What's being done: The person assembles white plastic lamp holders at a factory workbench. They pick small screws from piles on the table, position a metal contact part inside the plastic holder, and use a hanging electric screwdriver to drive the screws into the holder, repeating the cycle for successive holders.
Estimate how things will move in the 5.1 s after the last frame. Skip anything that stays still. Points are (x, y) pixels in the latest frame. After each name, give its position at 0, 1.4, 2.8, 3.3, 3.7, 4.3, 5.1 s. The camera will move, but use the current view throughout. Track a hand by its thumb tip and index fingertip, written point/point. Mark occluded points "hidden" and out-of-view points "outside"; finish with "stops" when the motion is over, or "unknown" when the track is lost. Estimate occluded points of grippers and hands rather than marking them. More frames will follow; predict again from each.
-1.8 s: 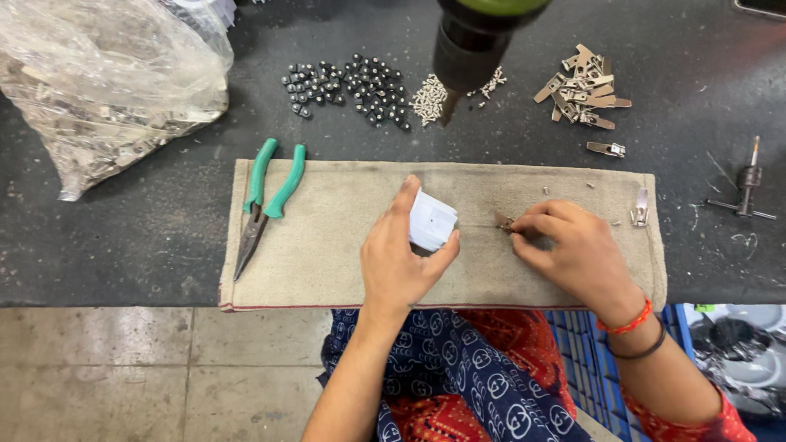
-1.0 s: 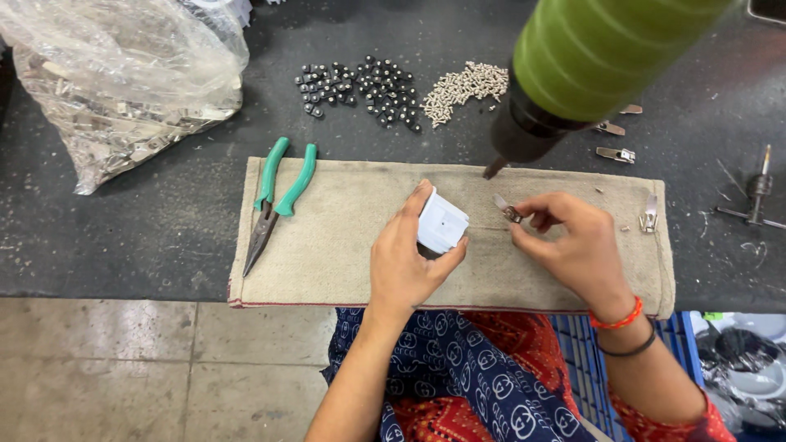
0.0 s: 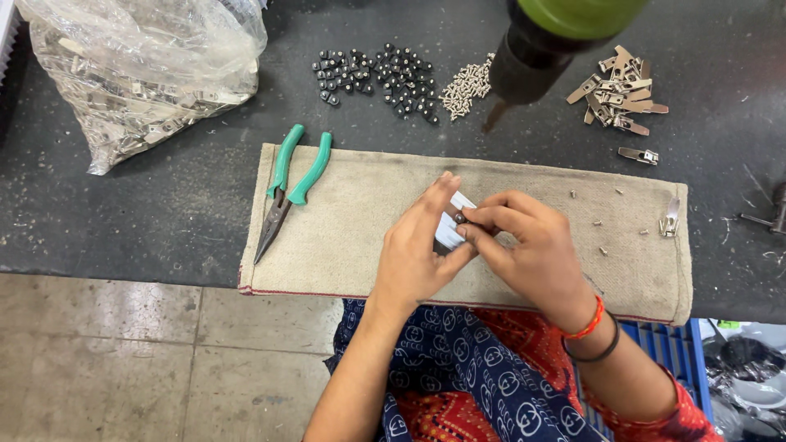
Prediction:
white plastic lamp holder: (453, 223) (472, 218) (473, 214) (477, 212) (475, 211) (478, 212) (484, 213)
metal contact strip: (458, 217) (475, 221) (482, 211) (483, 208) (481, 208) (481, 213) (485, 214)
green electric screwdriver: (559, 25) (559, 25) (559, 25) (559, 25) (559, 25) (585, 16) (647, 97)
left hand: (472, 239)/(454, 176) (489, 233)/(474, 180) (495, 231)/(482, 172) (497, 228)/(474, 173) stops
right hand: (465, 229)/(467, 214) (547, 85)/(545, 57) (502, 227)/(482, 213) (501, 225)/(486, 215) (503, 223)/(484, 211) (660, 37)/outside (529, 230)/(516, 217)

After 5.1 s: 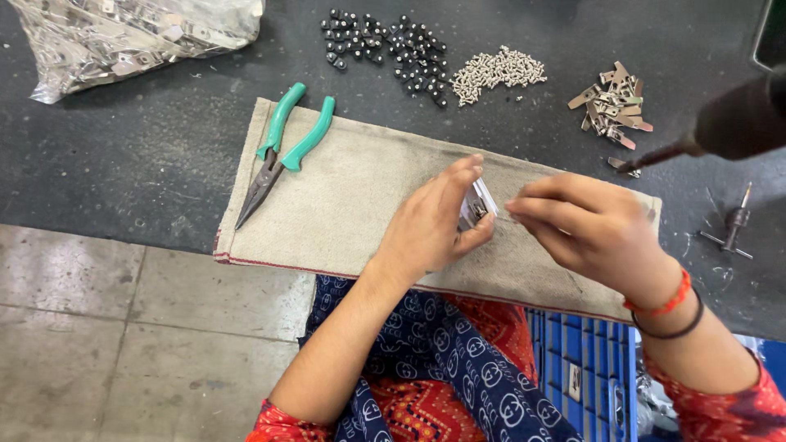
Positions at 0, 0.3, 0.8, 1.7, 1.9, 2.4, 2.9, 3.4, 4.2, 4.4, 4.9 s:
white plastic lamp holder: (476, 205) (472, 206) (467, 212) (470, 211) (471, 210) (471, 207) (469, 205) (460, 207) (452, 206) stops
metal contact strip: (478, 206) (477, 203) hidden hidden hidden (476, 207) (470, 207) (463, 211) stops
left hand: (491, 220)/(474, 167) (485, 220)/(474, 165) (485, 221)/(472, 166) (487, 223)/(473, 165) (489, 223)/(475, 165) (484, 223)/(473, 165) (482, 221)/(471, 166) (471, 220)/(459, 171) (469, 228)/(451, 158) (468, 229)/(459, 164) (467, 224)/(461, 169)
right hand: (523, 225)/(514, 210) (505, 223)/(490, 210) (491, 214)/(485, 200) (495, 216)/(490, 202) (497, 222)/(487, 206) (495, 221)/(492, 204) (502, 194)/(499, 178) (508, 185)/(505, 173) (466, 214)/(468, 199) stops

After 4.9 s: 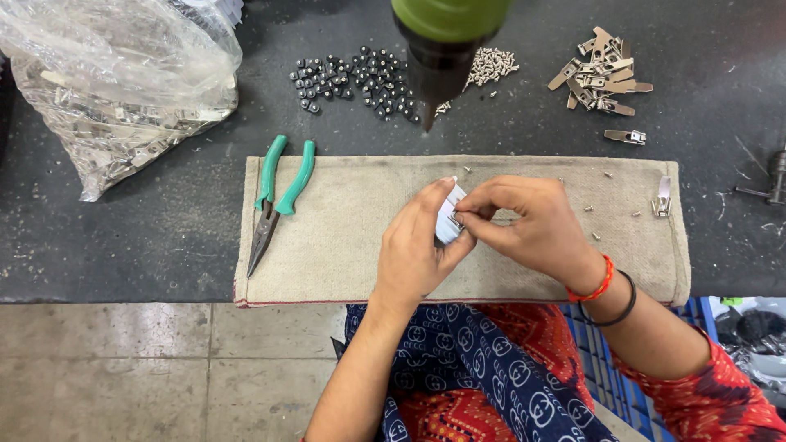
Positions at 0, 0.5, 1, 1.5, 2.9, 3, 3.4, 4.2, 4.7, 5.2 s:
metal contact strip: (456, 219) (458, 217) (459, 217) (461, 218) (472, 207) (473, 209) (473, 209) (466, 212) (461, 214) (453, 219)
left hand: (470, 228)/(449, 177) (475, 222)/(448, 179) (475, 222)/(454, 178) (476, 221)/(455, 180) (490, 225)/(461, 171) (490, 221)/(464, 170) (492, 224)/(465, 170) (486, 229)/(460, 171) (478, 224)/(455, 177) (471, 226)/(446, 179)
right hand: (467, 218)/(463, 205) (536, 102)/(526, 97) (482, 98)/(488, 95) (508, 129)/(505, 113) (490, 221)/(481, 210) (491, 218)/(482, 205) (497, 224)/(485, 209) (487, 230)/(486, 211) (501, 224)/(486, 210) (483, 234)/(468, 220)

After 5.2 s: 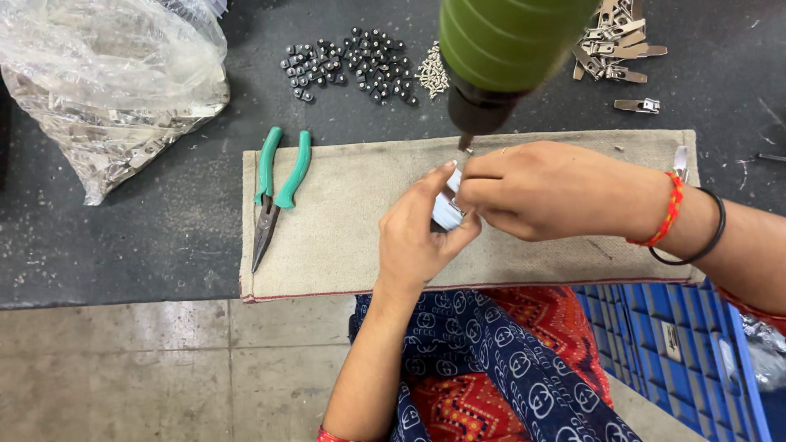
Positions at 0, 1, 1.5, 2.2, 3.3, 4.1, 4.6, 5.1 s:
white plastic lamp holder: (448, 204) (459, 203) (456, 202) (442, 192) (444, 182) (446, 186) (453, 192) (450, 198)
metal contact strip: (457, 204) (466, 198) (460, 204) (444, 195) (447, 181) (447, 185) (458, 190) (456, 199)
left hand: (476, 209)/(448, 162) (481, 210)/(457, 155) (472, 214)/(449, 159) (460, 203)/(429, 152) (461, 191)/(433, 147) (462, 192)/(435, 150) (470, 206)/(443, 155) (456, 214)/(444, 163)
right hand: (488, 217)/(473, 204) (500, 217)/(487, 205) (487, 222)/(486, 207) (490, 208)/(484, 178) (612, 149)/(629, 114) (648, 151)/(659, 131) (473, 211)/(475, 195) (457, 217)/(464, 196)

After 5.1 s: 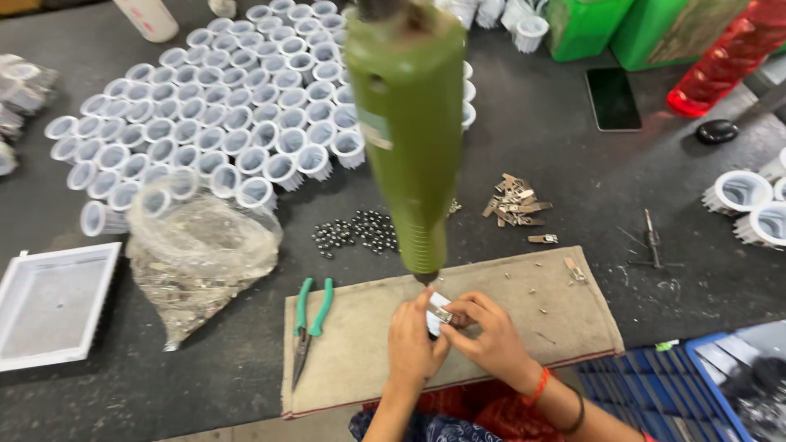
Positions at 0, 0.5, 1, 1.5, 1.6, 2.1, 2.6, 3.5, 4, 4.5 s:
metal contact strip: (442, 314) (458, 318) (473, 321) (470, 318) (468, 316) (464, 309) (438, 315) stops
left hand: (445, 327)/(428, 289) (459, 331)/(414, 285) (459, 333)/(427, 290) (451, 333)/(439, 298) (450, 328)/(417, 293) (452, 327)/(416, 289) (453, 330)/(420, 286) (453, 319)/(427, 286) stops
right hand: (445, 329)/(447, 311) (463, 328)/(466, 314) (477, 334)/(480, 312) (473, 329)/(476, 314) (472, 329)/(476, 314) (471, 323)/(473, 305) (445, 328)/(445, 311) (463, 278)/(452, 273) (456, 290)/(451, 282) (459, 319)/(446, 312)

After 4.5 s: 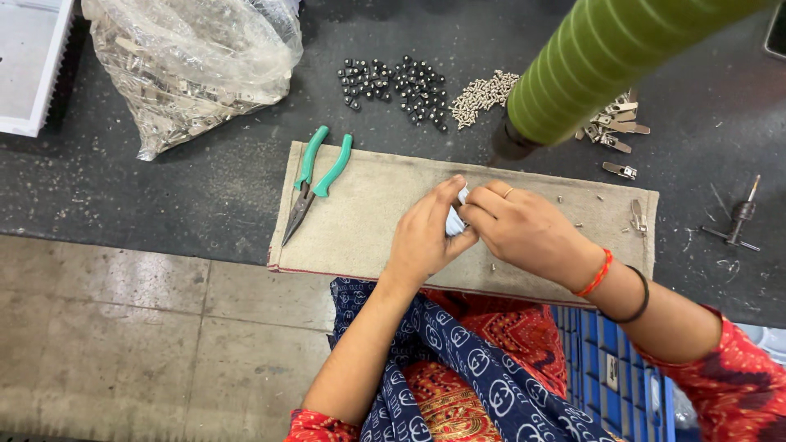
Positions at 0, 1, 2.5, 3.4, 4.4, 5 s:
white plastic lamp holder: (456, 216) (458, 212) (468, 209) stops
green electric screwdriver: (608, 55) (608, 55) (657, 156) (660, 160) (657, 165) (654, 170)
left hand: (475, 228)/(460, 178) (475, 220)/(460, 176) (487, 216)/(466, 173) stops
right hand: (481, 227)/(470, 216) (474, 208)/(472, 200) (551, 164)/(574, 154) (559, 159)/(588, 150) (554, 168)/(582, 157) (549, 168)/(578, 157)

